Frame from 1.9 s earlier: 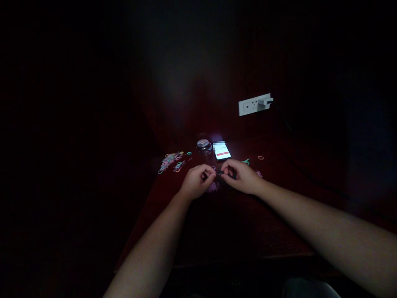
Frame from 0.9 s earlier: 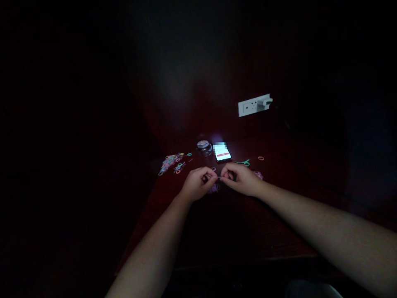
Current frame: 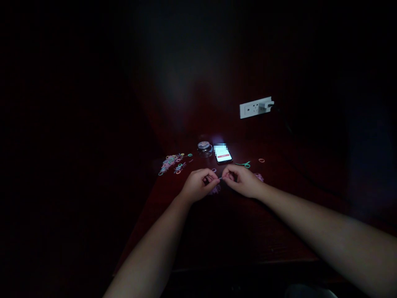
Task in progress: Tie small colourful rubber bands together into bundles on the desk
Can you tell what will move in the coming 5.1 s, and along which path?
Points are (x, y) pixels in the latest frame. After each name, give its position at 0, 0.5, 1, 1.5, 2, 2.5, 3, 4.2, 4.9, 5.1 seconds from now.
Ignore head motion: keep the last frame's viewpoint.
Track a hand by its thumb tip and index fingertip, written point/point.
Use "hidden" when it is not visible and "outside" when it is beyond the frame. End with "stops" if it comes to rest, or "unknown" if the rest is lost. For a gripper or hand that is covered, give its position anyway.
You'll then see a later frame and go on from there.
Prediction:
small purple rubber band: (221, 178) (221, 179) (220, 178) (220, 180) (221, 180) (220, 180) (221, 181) (220, 182) (216, 184) (212, 181)
left hand: (219, 181)/(217, 181) (219, 182)/(216, 183) (218, 181)/(216, 182) (219, 182)/(218, 183) (218, 182)/(217, 182) (217, 182)/(219, 180) (218, 182)/(219, 182) (217, 183)/(216, 183) (211, 183)/(213, 184) (208, 182)/(210, 183)

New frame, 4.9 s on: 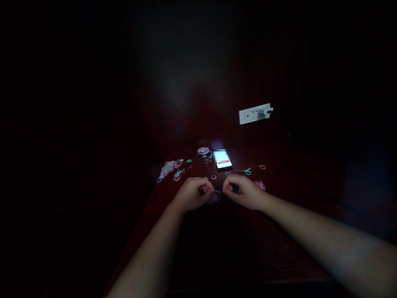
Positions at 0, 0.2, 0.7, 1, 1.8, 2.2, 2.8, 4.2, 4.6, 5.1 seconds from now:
small purple rubber band: (216, 191) (211, 188) (206, 192) (207, 192) hidden hidden hidden hidden hidden hidden
small pink rubber band: (177, 179) (177, 179) (177, 179) (177, 179) hidden hidden (176, 180) (222, 185) stops
left hand: (211, 191)/(213, 191) (207, 189)/(210, 190) (206, 191)/(208, 191) (206, 192)/(208, 192) (183, 179)/(181, 177) (182, 182)/(181, 181) (179, 180)/(179, 181) (222, 188)/(219, 185) stops
right hand: (225, 190)/(226, 192) (226, 188)/(226, 190) (225, 188)/(226, 188) (225, 187)/(226, 189) (225, 187)/(226, 189) (226, 186)/(227, 188) (226, 186)/(227, 187) (223, 187)/(224, 188) (224, 188)/(224, 189) (224, 189)/(221, 184)

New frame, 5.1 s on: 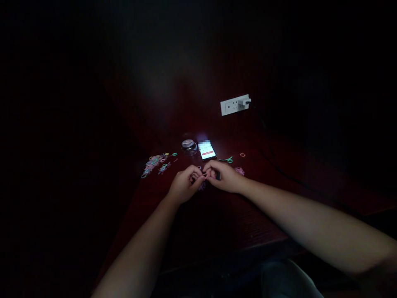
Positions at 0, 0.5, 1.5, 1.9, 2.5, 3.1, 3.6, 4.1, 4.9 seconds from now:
right hand: (208, 178)/(205, 174) (206, 175)/(205, 176) (207, 174)/(208, 176) (207, 175)/(209, 176) (208, 176)/(207, 176) (208, 176)/(210, 177) stops

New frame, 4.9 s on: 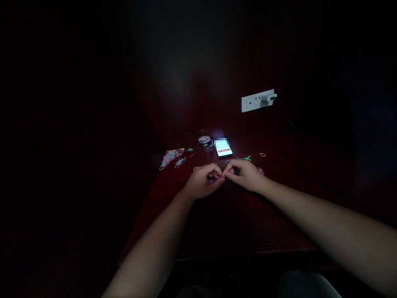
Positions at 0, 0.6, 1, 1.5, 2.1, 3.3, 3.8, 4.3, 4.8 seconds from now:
small pink rubber band: (223, 175) (224, 174) (223, 172) (222, 173) (222, 174) (223, 173) (222, 172) (222, 170) (260, 150)
left hand: (223, 180)/(223, 177) (225, 179)/(227, 172) (223, 176)/(226, 171) (223, 177)/(223, 172) (221, 175)/(220, 174) (221, 174)/(221, 174) (221, 173)/(221, 173) (220, 173)/(220, 172) (210, 170)/(210, 170)
right hand: (224, 174)/(226, 176) (225, 174)/(228, 176) (223, 173)/(228, 175) (225, 173)/(225, 175) (224, 173)/(222, 176) (224, 174)/(224, 175) (223, 175)/(221, 174) (224, 171)/(222, 174) (265, 150)/(262, 151)

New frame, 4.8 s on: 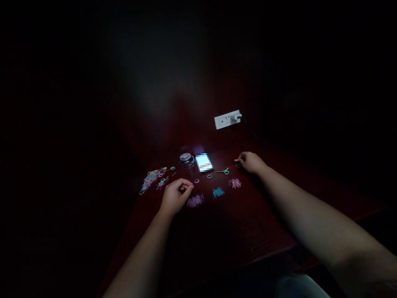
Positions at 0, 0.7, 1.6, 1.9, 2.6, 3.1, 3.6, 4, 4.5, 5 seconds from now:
small pinkish-purple rubber band: hidden hidden hidden hidden hidden hidden (159, 181) (163, 181) (165, 179) (202, 179)
left hand: (192, 186)/(192, 186) (191, 186)/(191, 187) (173, 180)/(173, 180) (158, 192)/(159, 186) unknown
right hand: (240, 160)/(238, 161) (236, 166)/(236, 162) (237, 164)/(236, 163) (234, 158)/(234, 159) (231, 159)/(231, 161) (230, 160)/(230, 162) (230, 160)/(230, 162) (230, 160)/(230, 162) (230, 158)/(230, 161) (207, 184)/(205, 182)

